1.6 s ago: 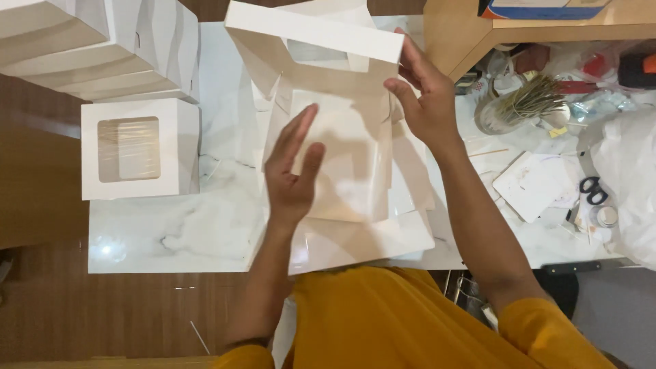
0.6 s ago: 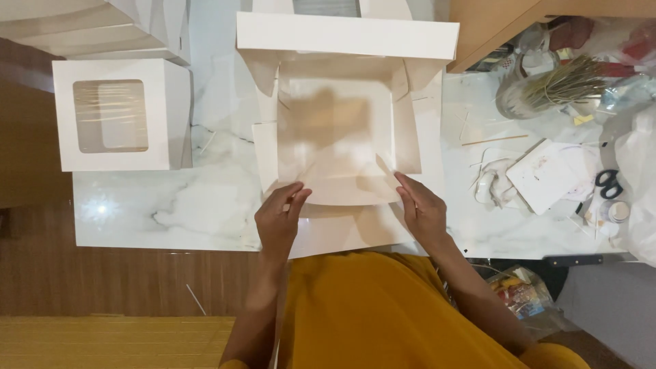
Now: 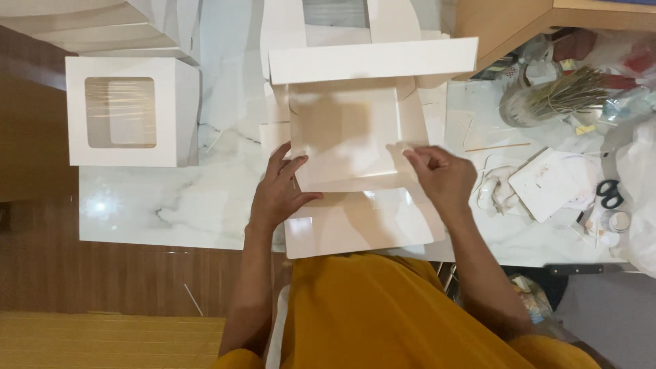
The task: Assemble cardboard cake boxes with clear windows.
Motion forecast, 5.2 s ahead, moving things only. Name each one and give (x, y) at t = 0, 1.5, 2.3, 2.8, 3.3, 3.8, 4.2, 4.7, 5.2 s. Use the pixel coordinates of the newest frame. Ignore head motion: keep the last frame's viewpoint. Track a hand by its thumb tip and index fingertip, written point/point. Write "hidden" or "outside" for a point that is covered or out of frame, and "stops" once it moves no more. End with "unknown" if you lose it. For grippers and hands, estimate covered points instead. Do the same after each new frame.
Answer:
white cake box with clear window: (357, 118) (356, 124) (348, 132) (353, 129) (359, 117) (360, 114) (366, 128) (367, 130) (369, 134)
left hand: (321, 202)/(306, 160) (313, 188)/(298, 156) (320, 202)/(301, 177) (325, 201)/(310, 184) (324, 179)/(334, 160) (320, 178)/(336, 159) (335, 202)/(336, 169) (352, 71)/(345, 74) (368, 69)/(358, 73)
right hand: (408, 154)/(417, 151) (416, 176)/(444, 140) (425, 173)/(428, 137) (404, 165)/(413, 150) (418, 159)/(417, 146) (439, 157)/(420, 148) (429, 169)/(455, 136) (387, 70)/(389, 72) (373, 73)/(372, 73)

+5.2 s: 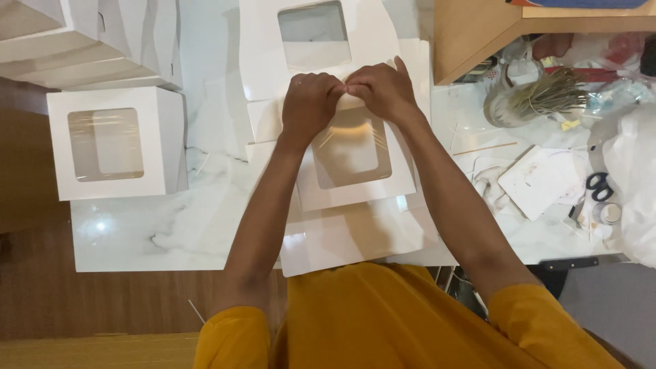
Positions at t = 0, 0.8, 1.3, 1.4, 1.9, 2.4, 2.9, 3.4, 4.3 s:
white cake box with clear window: (353, 150) (349, 152) (350, 159) (349, 154) (342, 151) (127, 151) (93, 132) (80, 137) (80, 137)
white cake box with clear window: (354, 231) (354, 231) (354, 231) (354, 231) (354, 231) (354, 231) (354, 231) (333, 140) (320, 147)
left hand: (347, 87)/(338, 91) (307, 102)/(307, 101) (307, 181)/(293, 168) (322, 189)/(284, 162) (305, 199)/(269, 169) (99, 204)/(78, 209) (49, 167)/(46, 196) (272, 174)/(253, 172) (290, 181)/(285, 168)
right hand: (352, 89)/(353, 89) (356, 83)/(360, 83) (406, 162)/(404, 161) (404, 165)/(405, 149) (393, 196)/(402, 148) (330, 200)/(321, 172) (392, 178)/(392, 160) (411, 172)/(432, 152) (341, 136)/(337, 112)

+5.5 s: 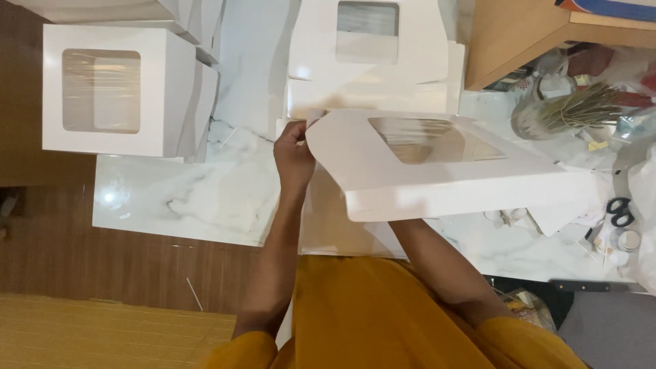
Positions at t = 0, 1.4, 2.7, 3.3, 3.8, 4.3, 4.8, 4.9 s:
white cake box with clear window: (395, 169) (401, 142) (353, 125) (362, 115) (358, 126) (360, 139) (350, 154) (351, 151)
left hand: (318, 122)/(318, 125) (315, 129)/(319, 118) (429, 146)/(405, 114) (409, 101)/(411, 94) (418, 123)/(420, 116) (414, 126)/(414, 127) (394, 127)/(399, 115) (379, 128)/(388, 115)
right hand: (334, 136)/(336, 125) (338, 115)/(329, 110) (422, 137)/(415, 128) (455, 124)/(452, 134) (437, 123)/(435, 120) (434, 123)/(434, 129) (427, 141)/(424, 126) (431, 142)/(426, 131)

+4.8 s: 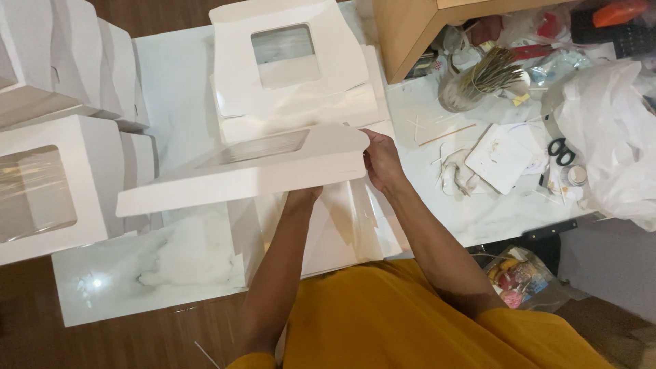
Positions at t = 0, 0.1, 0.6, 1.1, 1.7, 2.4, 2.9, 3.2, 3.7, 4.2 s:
white cake box with clear window: (287, 179) (288, 176) (301, 160) (313, 168) (310, 156) (313, 158) (314, 157) (300, 143) (304, 145) (305, 147)
left hand: (321, 143)/(325, 130) (309, 147)/(316, 132) (349, 149)/(347, 134) (197, 157)/(143, 123) (216, 107)/(231, 136) (261, 140)/(240, 137) (255, 147)/(226, 137) (241, 156)/(236, 146) (252, 170)/(257, 155) (274, 169)/(263, 163)
right hand: (357, 146)/(350, 134) (361, 146)/(354, 137) (357, 141)/(361, 139) (404, 105)/(396, 75) (356, 101)/(359, 101) (339, 146)/(342, 134) (224, 124)/(217, 120) (258, 155)/(253, 150) (290, 156)/(282, 142) (285, 153)/(281, 151)

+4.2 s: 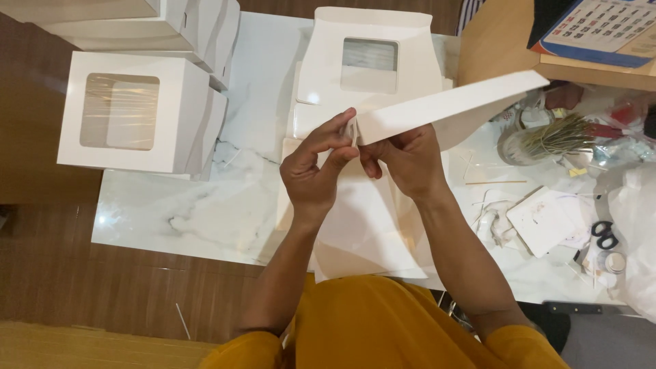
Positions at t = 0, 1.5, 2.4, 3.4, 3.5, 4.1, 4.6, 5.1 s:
white cake box with clear window: (390, 138) (378, 161) (367, 165) (358, 162) (354, 156) (358, 153) (377, 149) (374, 175)
left hand: (357, 150)/(347, 142) (423, 116)/(387, 89) (451, 144)/(468, 140) (426, 155)/(424, 143) (424, 151)/(421, 139) (419, 155)/(423, 139) (437, 207)/(436, 141) (330, 247)/(318, 234)
right hand: (366, 140)/(363, 137) (464, 111)/(456, 102) (473, 110)/(472, 106) (438, 160)/(444, 144) (435, 158)/(439, 143) (423, 156)/(430, 154) (459, 111)/(488, 95) (427, 236)/(433, 225)

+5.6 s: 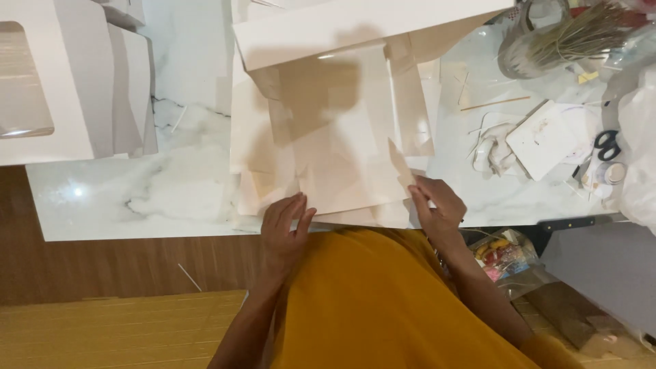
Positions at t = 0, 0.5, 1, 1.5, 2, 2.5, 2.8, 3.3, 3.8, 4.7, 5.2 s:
white cake box with clear window: (348, 108) (347, 98) (345, 90) (339, 76) (352, 77) (355, 80) (360, 101) (352, 89) (337, 85) (356, 90) (354, 94)
left hand: (311, 209)/(302, 200) (293, 168)/(283, 167) (314, 184)/(294, 164) (316, 185)/(293, 171) (319, 190)/(287, 120) (319, 195)/(269, 94) (331, 189)/(301, 110) (310, 163)/(303, 153) (305, 159)/(244, 121) (330, 159)/(330, 129) (322, 160)/(331, 144)
right hand: (408, 188)/(411, 176) (413, 146)/(433, 135) (435, 45)/outside outside outside outside (476, 72)/(456, 30) (456, 24)/outside (429, 106)/(410, 93) (417, 153)/(417, 139) (410, 160)/(412, 149)

